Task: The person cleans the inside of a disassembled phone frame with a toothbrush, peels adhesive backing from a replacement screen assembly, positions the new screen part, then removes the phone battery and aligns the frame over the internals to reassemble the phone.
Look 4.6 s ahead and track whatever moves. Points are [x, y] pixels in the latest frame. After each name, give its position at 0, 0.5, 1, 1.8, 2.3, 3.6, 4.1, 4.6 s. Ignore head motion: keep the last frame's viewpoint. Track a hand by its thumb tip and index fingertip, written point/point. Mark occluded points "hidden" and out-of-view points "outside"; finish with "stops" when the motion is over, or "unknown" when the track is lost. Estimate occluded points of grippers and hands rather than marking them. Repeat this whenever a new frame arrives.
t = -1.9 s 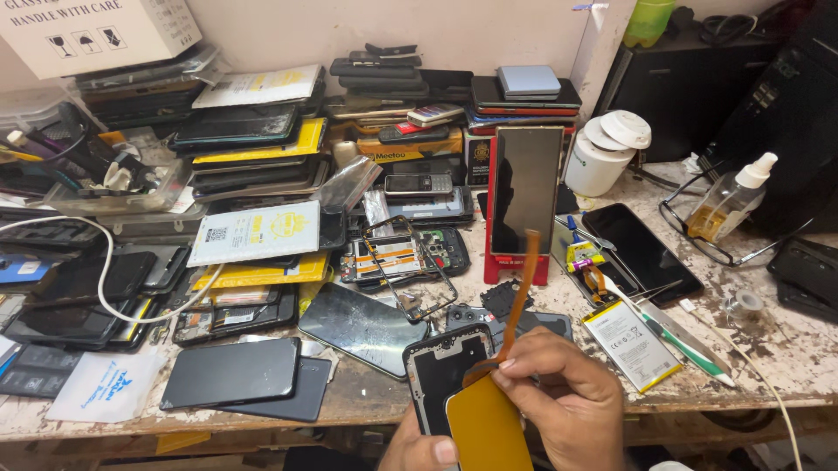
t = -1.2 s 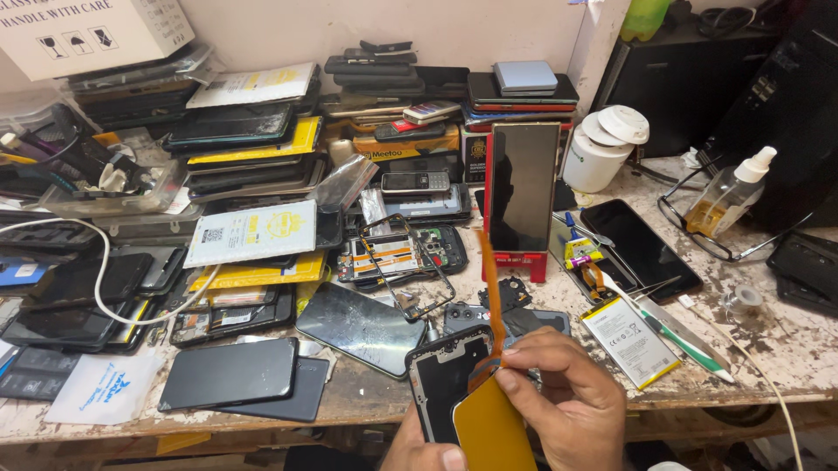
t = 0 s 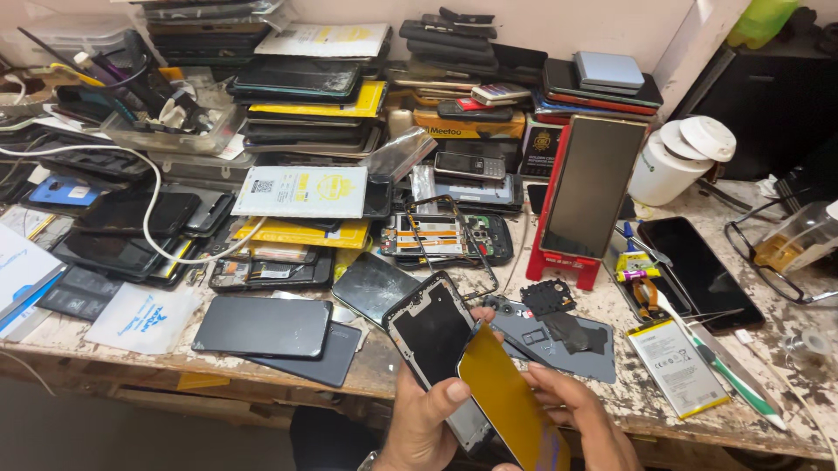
phone frame with black and silver inner plate: [441, 357] [450, 368] [454, 379] [459, 380] [463, 381] [462, 354] [443, 345] [434, 248]
yellow-backed replacement screen with flex cable: [512, 403] [513, 417] [509, 429] [505, 434] [502, 434] [532, 374] [568, 380] [592, 370]
left hand: [462, 380]/[464, 308] [477, 410]/[475, 319] [478, 432]/[474, 337] [474, 431]/[489, 336] [469, 423]/[493, 341] [474, 367]/[467, 305] [408, 314]/[450, 295] [393, 180]/[446, 199]
right hand: [507, 457]/[542, 360] [520, 441]/[526, 360] [508, 368]/[515, 343] [517, 373]/[524, 357] [524, 383]/[539, 343] [551, 400]/[554, 336] [584, 383]/[588, 321] [606, 373]/[620, 328]

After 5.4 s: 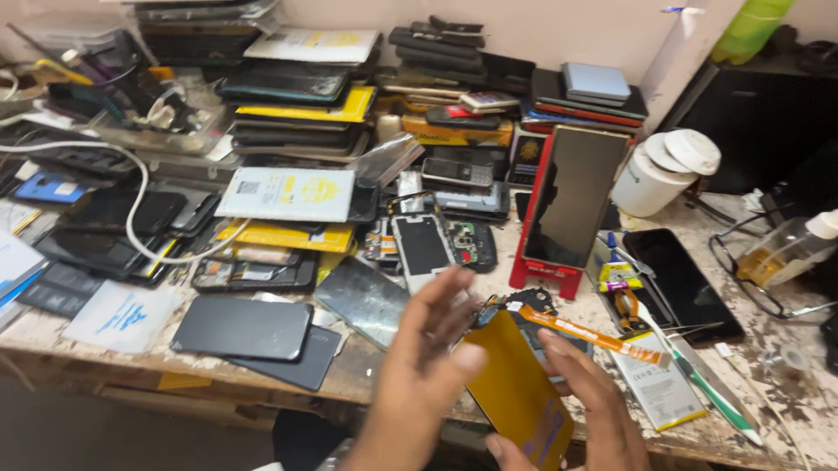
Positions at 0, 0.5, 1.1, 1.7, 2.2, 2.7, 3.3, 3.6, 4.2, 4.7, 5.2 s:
yellow-backed replacement screen with flex cable: [516, 390] [490, 388] [492, 427] [497, 436] [492, 435] [467, 418] [462, 426] [470, 440] [458, 462] stops
left hand: [462, 339]/[457, 271] [443, 323]/[456, 300] [478, 364]/[484, 347] [483, 375]/[497, 361] [483, 377]/[495, 355] [398, 341]/[475, 334] [401, 311]/[485, 329] [428, 320]/[501, 348] [459, 341]/[520, 335] [471, 345]/[520, 329] [467, 339]/[528, 333]
right hand: [495, 430]/[557, 346] [487, 410]/[507, 353] [495, 359]/[505, 340] [504, 367]/[512, 352] [500, 368]/[507, 357] outside/[498, 470] [590, 327]/[588, 301] [532, 410]/[509, 370] [514, 390]/[504, 406] [516, 408]/[512, 411] [511, 404]/[509, 409]

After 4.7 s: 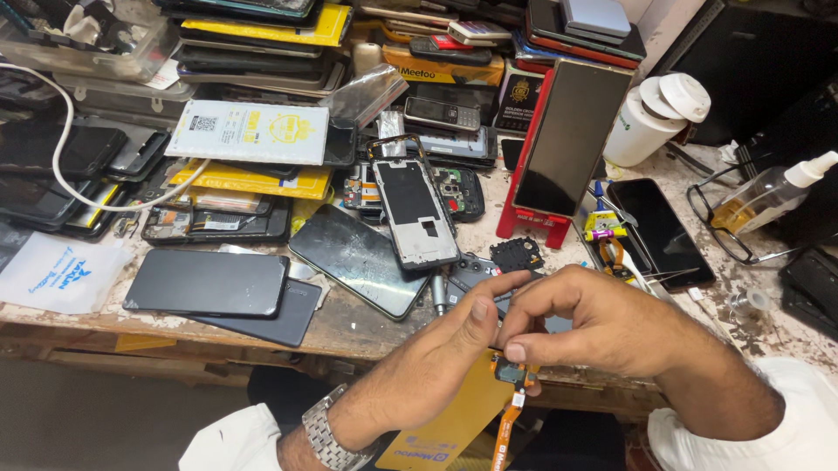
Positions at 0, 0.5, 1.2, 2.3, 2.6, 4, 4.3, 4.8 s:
yellow-backed replacement screen with flex cable: [458, 416] [460, 413] [459, 407] [447, 405] [443, 409] [542, 343] [553, 336] [601, 356]
left hand: [482, 294]/[520, 277] [473, 288]/[526, 281] [472, 278]/[531, 287] [455, 268]/[522, 304] [453, 264]/[514, 315] [409, 264]/[489, 227] [415, 265]/[498, 234] [489, 304]/[519, 321]
right hand: [517, 355]/[510, 358] [513, 351]/[509, 356] [508, 354]/[497, 341] [500, 369]/[487, 327] [504, 370]/[485, 325] [505, 357]/[524, 285] [580, 282]/[541, 259] [637, 302]/[587, 281]

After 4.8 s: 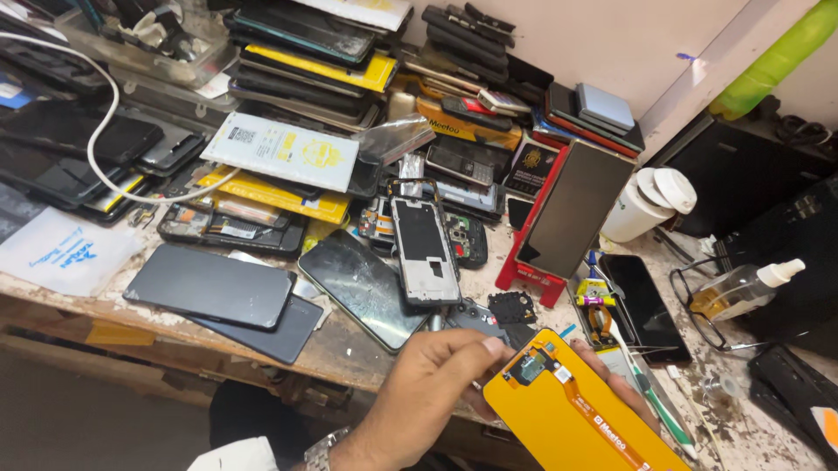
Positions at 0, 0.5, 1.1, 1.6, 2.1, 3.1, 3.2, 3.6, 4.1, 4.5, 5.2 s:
phone frame with black and silver inner plate: [424, 251] [424, 251] [424, 251] [424, 256] [431, 250] [417, 252] [414, 248] [379, 281] [376, 318] [405, 344] [437, 356]
yellow-backed replacement screen with flex cable: [583, 419] [579, 428] [542, 234] [527, 235] [541, 226] [533, 221] [537, 221] [624, 271] [617, 331] [639, 335] [591, 418]
left hand: [488, 348]/[514, 370] [516, 380]/[526, 401] [383, 235]/[391, 234] [401, 227]/[392, 214] [412, 229]/[409, 224] [391, 224]/[398, 224] [386, 220]/[395, 218] [341, 243]/[378, 237] [318, 287]/[369, 272] [341, 311]/[398, 294] [379, 326]/[447, 304]
right hand: [618, 371]/[572, 344] [619, 377]/[572, 351] [526, 256]/[495, 240] [512, 251]/[482, 243] [525, 241]/[493, 231] [513, 235]/[491, 229] [516, 234]/[492, 227] [591, 306]/[546, 256] [611, 360]/[583, 299] [632, 386]/[590, 305] outside/[603, 406]

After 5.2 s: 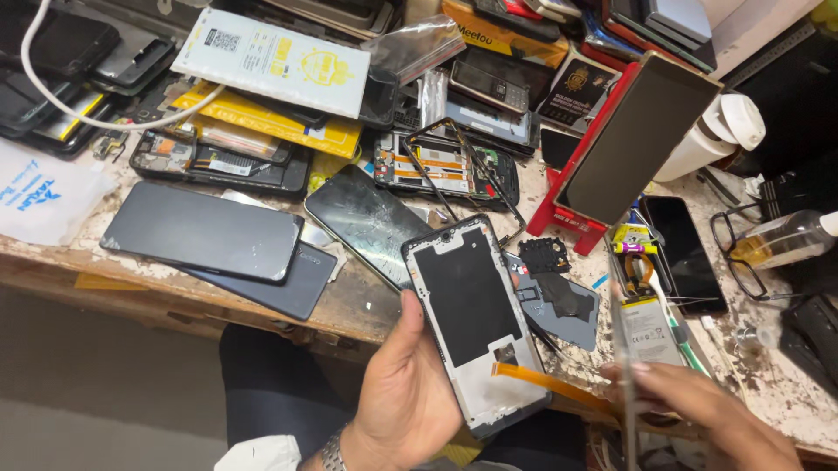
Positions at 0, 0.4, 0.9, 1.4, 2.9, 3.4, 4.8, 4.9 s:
phone frame with black and silver inner plate: [475, 324] [474, 324] [478, 330] [484, 338] [476, 330] [476, 331] [478, 347] [483, 350]
yellow-backed replacement screen with flex cable: [626, 379] [642, 384] [723, 365] [705, 357] [691, 387] [714, 400] [700, 378] [683, 360]
left hand: [409, 290]/[486, 265] [405, 291]/[487, 267] [418, 316]/[484, 281] [428, 323]/[488, 289] [443, 353]/[442, 288] [449, 373]/[440, 302] [454, 404]/[438, 326] [466, 411]/[448, 335]
right hand: [656, 449]/[641, 368] [677, 430]/[653, 377] [705, 413]/[642, 367] [796, 446]/[673, 328] [693, 440]/[633, 371] [665, 438]/[631, 396] [755, 463]/[639, 339] [775, 431]/[647, 332]

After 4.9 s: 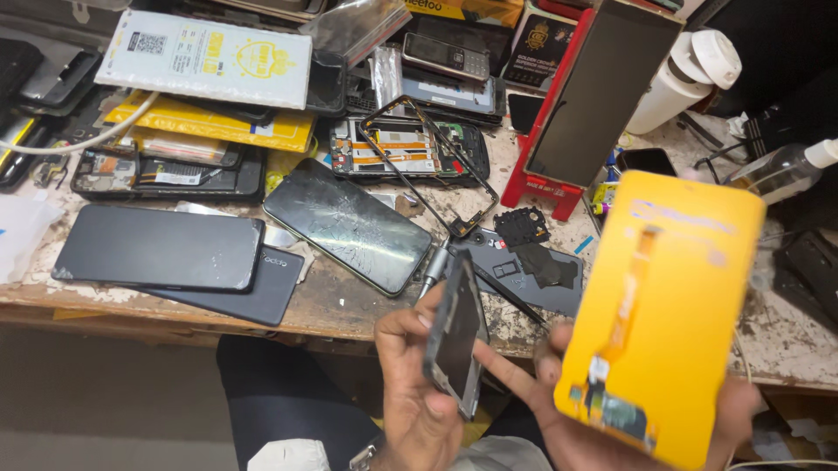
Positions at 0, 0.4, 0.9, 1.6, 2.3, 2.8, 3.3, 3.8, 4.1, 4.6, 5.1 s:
phone frame with black and silver inner plate: [456, 334] [454, 332] [424, 302] [431, 301] [444, 301] [475, 331] [485, 313] [476, 331] [478, 347] [428, 302] [434, 303]
yellow-backed replacement screen with flex cable: [661, 318] [662, 310] [634, 323] [541, 336] [536, 337] [678, 301] [618, 295] [646, 310] [663, 301] [546, 327] [541, 334]
left hand: [438, 399]/[423, 321] [401, 335]/[420, 277] [368, 304]/[406, 252] [376, 292]/[411, 240] [399, 299]/[423, 256] [448, 351]/[457, 289] [460, 376]/[451, 299] [448, 359]/[432, 282] [475, 410]/[433, 312] [371, 305]/[398, 240] [388, 318]/[395, 238]
right hand: [759, 380]/[623, 294] [740, 371]/[619, 289] [699, 371]/[633, 298] [544, 423]/[564, 346] [552, 424]/[564, 354] [775, 363]/[635, 279] [717, 342]/[606, 271] [758, 338]/[631, 276] [775, 311]/[628, 269] [566, 404]/[575, 339] [579, 404]/[566, 345]

